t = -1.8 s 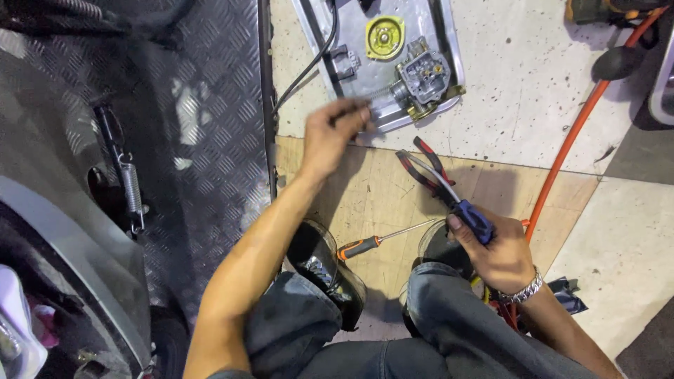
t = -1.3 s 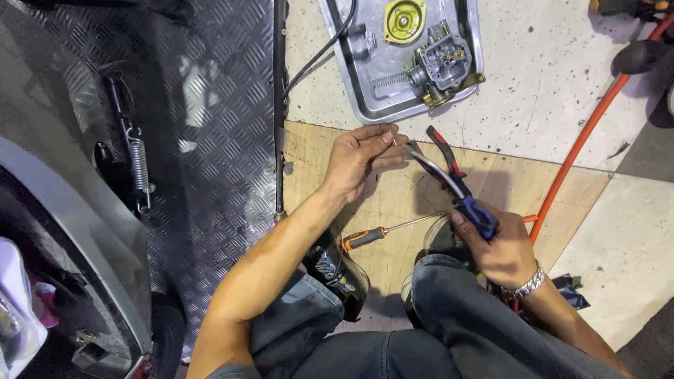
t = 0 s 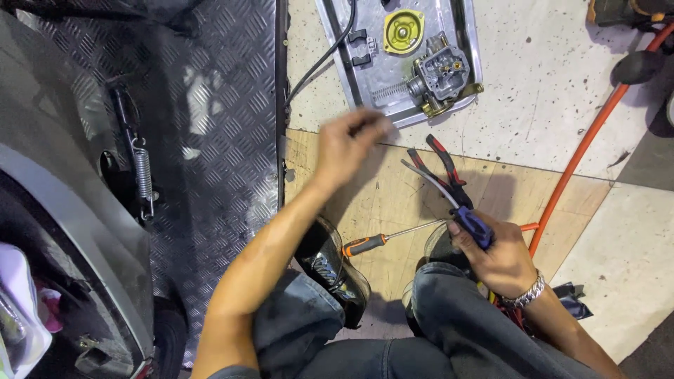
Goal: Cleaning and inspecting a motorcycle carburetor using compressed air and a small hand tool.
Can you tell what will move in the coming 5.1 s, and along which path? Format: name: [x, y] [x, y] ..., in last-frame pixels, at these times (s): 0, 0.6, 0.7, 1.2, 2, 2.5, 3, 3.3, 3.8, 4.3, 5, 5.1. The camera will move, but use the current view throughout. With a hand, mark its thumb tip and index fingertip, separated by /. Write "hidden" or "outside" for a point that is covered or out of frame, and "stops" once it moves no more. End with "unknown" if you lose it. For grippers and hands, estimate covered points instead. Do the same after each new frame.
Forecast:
blue air blow gun with metal nozzle: [472, 225] [479, 225] [479, 225] [476, 224] [480, 223] [447, 227] [442, 233] [449, 232] [466, 226] [475, 227] [439, 234] [437, 236]
black carburetor float: [362, 47] [362, 47] [362, 47] [362, 47] [362, 47] [362, 47] [362, 47] [362, 47] [362, 47] [365, 51] [330, 166] [332, 172]
tiny metal carburetor jet: hidden hidden hidden hidden hidden [355, 159] [364, 180] [369, 179] hidden hidden hidden hidden
left hand: [391, 123]/[388, 113] [345, 15]/[344, 8] [349, 20]/[348, 15] [400, 28]/[401, 33] [396, 38]/[399, 37] [352, 159]/[351, 151] [365, 186]/[361, 176] [369, 183]/[368, 174] [364, 78]/[363, 70] [361, 61]/[356, 26] [317, 172]/[340, 150] [318, 176]/[342, 155]
right hand: [451, 225]/[461, 238] [459, 228]/[461, 234] [459, 227]/[462, 234] [458, 229]/[459, 231] [463, 229]/[462, 226] [426, 227]/[438, 239] [423, 237]/[433, 248] [431, 238]/[437, 247] [445, 232]/[447, 232] [456, 234]/[454, 225] [418, 240]/[423, 235] [414, 244]/[421, 234]

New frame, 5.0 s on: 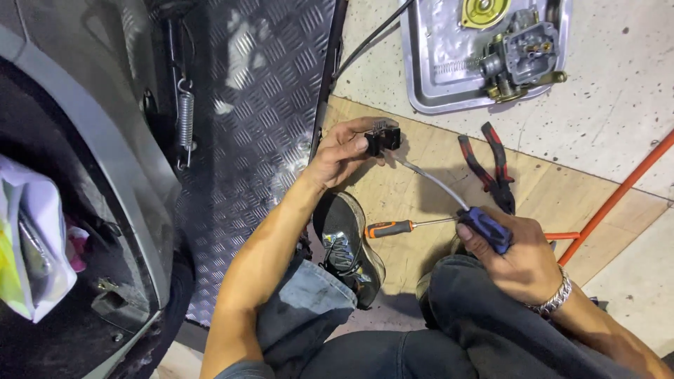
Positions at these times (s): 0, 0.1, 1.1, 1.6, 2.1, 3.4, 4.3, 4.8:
blue air blow gun with metal nozzle: [485, 228] [483, 230] [481, 228] [496, 222] [564, 228] outside [665, 298] [663, 297]
silver carburetor body: [526, 56] [526, 56] [526, 56] [526, 56] [526, 56] [647, 173] [635, 167] [634, 164]
black carburetor float: [383, 139] [386, 146] [386, 151] [398, 102] hidden outside stops
left hand: [368, 144]/[393, 124] [368, 148]/[395, 130] [366, 149]/[389, 129] [386, 105]/[408, 83] unknown
right hand: [462, 232]/[465, 227] [457, 235]/[463, 225] [459, 233]/[467, 221] [473, 225]/[479, 214] [540, 224]/[541, 227] [650, 303]/[629, 305] [638, 285]/[624, 298] [637, 285]/[619, 289]

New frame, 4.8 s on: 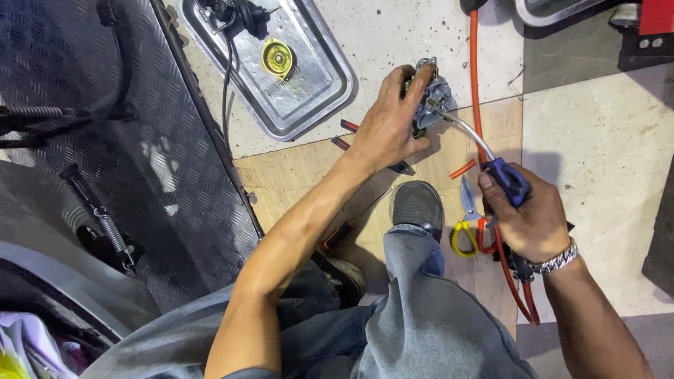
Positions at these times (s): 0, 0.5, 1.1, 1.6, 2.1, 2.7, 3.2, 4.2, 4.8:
blue air blow gun with metal nozzle: [508, 180] [503, 181] [553, 205] [524, 215] [518, 221] [514, 213] [514, 218] [499, 208] [494, 210]
silver carburetor body: [432, 97] [431, 98] [444, 121] [433, 126] [421, 118] [423, 123] [436, 107] [437, 112] [432, 112]
left hand: [432, 146]/[427, 68] [433, 147]/[428, 69] [419, 139]/[442, 88] [404, 112]/[446, 90] [399, 110]/[432, 74] [404, 115]/[434, 80] [397, 94]/[445, 98] [406, 102]/[440, 103] [401, 101]/[439, 104]
right hand: [481, 183]/[482, 191] [478, 183]/[478, 188] [531, 198]/[523, 202] [499, 217]/[499, 208] [494, 222]/[494, 221] [492, 218]/[491, 211] [492, 217]/[490, 214] [474, 207]/[480, 210] [470, 207]/[476, 214]

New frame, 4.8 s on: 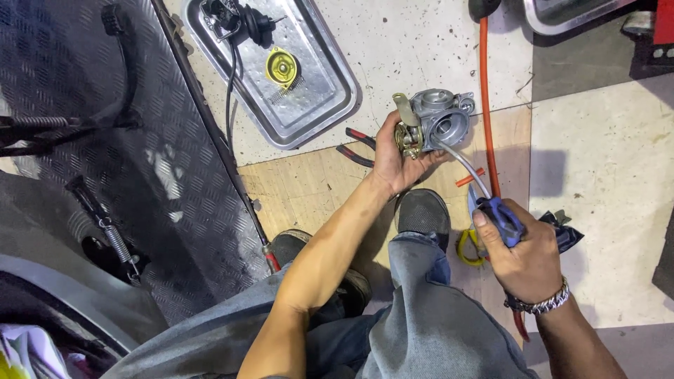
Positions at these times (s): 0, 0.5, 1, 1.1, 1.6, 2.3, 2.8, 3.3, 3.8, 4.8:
blue air blow gun with metal nozzle: [502, 221] [504, 220] [518, 217] [520, 221] [507, 221] [501, 214] [532, 248] [531, 250] [531, 251] [535, 241]
silver carburetor body: [438, 120] [436, 119] [433, 121] [431, 119] [428, 118] [434, 122] [429, 141] [428, 154] [427, 152] [432, 144]
left hand: [406, 108]/[445, 111] [402, 108]/[443, 111] [400, 110]/[440, 112] [398, 109]/[440, 113] [394, 108]/[437, 114] [401, 109]/[438, 117] [403, 134]/[446, 102] [398, 162]/[444, 117] [396, 160]/[441, 115] [416, 161]/[440, 111]
right hand: [477, 218]/[484, 225] [479, 220]/[485, 222] [491, 220]/[492, 214] [493, 219]/[494, 218] [482, 224]/[485, 224] [474, 215]/[484, 221] [503, 249]/[510, 244] [504, 251]/[510, 247] [504, 252]/[511, 247] [507, 241]/[513, 234]

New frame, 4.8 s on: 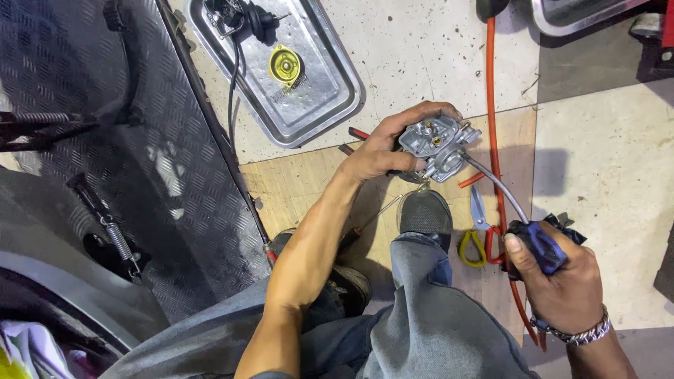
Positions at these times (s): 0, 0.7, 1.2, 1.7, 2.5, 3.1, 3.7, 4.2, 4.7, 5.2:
blue air blow gun with metal nozzle: [540, 245] [547, 242] [547, 246] [536, 235] [529, 234] [525, 232] [526, 234] [524, 235] [523, 232] [521, 231]
silver carburetor body: [438, 145] [437, 143] [441, 133] stops
left hand: [422, 163]/[447, 113] [425, 166]/[447, 113] [452, 165]/[457, 106] [452, 164]/[469, 113] [450, 168]/[466, 118] [450, 167]/[462, 112] [450, 167]/[468, 116] [449, 165]/[462, 111] [451, 168]/[468, 116] [450, 168]/[465, 116]
right hand: [511, 244]/[517, 237] [515, 242]/[513, 242] [517, 246]/[517, 242] [504, 237]/[514, 226] [500, 237]/[513, 231] [496, 236]/[508, 228] [496, 233]/[509, 232] [495, 237]/[509, 225] [493, 233]/[506, 226] [493, 230]/[504, 232]

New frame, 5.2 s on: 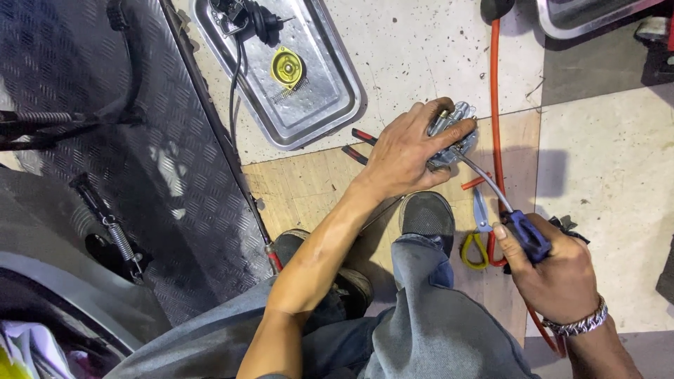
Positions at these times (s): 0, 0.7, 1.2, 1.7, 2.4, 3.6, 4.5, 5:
blue air blow gun with metal nozzle: [527, 235] [554, 235] [551, 235] [550, 235] [550, 227] [499, 220] [485, 211] [487, 219]
silver carburetor body: [450, 135] [449, 140] [449, 138] [449, 138] [441, 119] [421, 111] [424, 111] [415, 109]
left hand: [454, 171]/[471, 120] [454, 173]/[456, 109] [456, 171]/[458, 110] [455, 170]/[455, 108] [437, 139]/[422, 93] [387, 104]/[413, 99] [390, 107]/[401, 102] [383, 106]/[407, 101]
right hand: [499, 234]/[509, 235] [522, 238]/[520, 234] [521, 231]/[515, 240] [520, 229]/[516, 233] [518, 228]/[515, 226] [478, 220]/[479, 217] [459, 214]/[465, 208] [463, 221]/[474, 220]

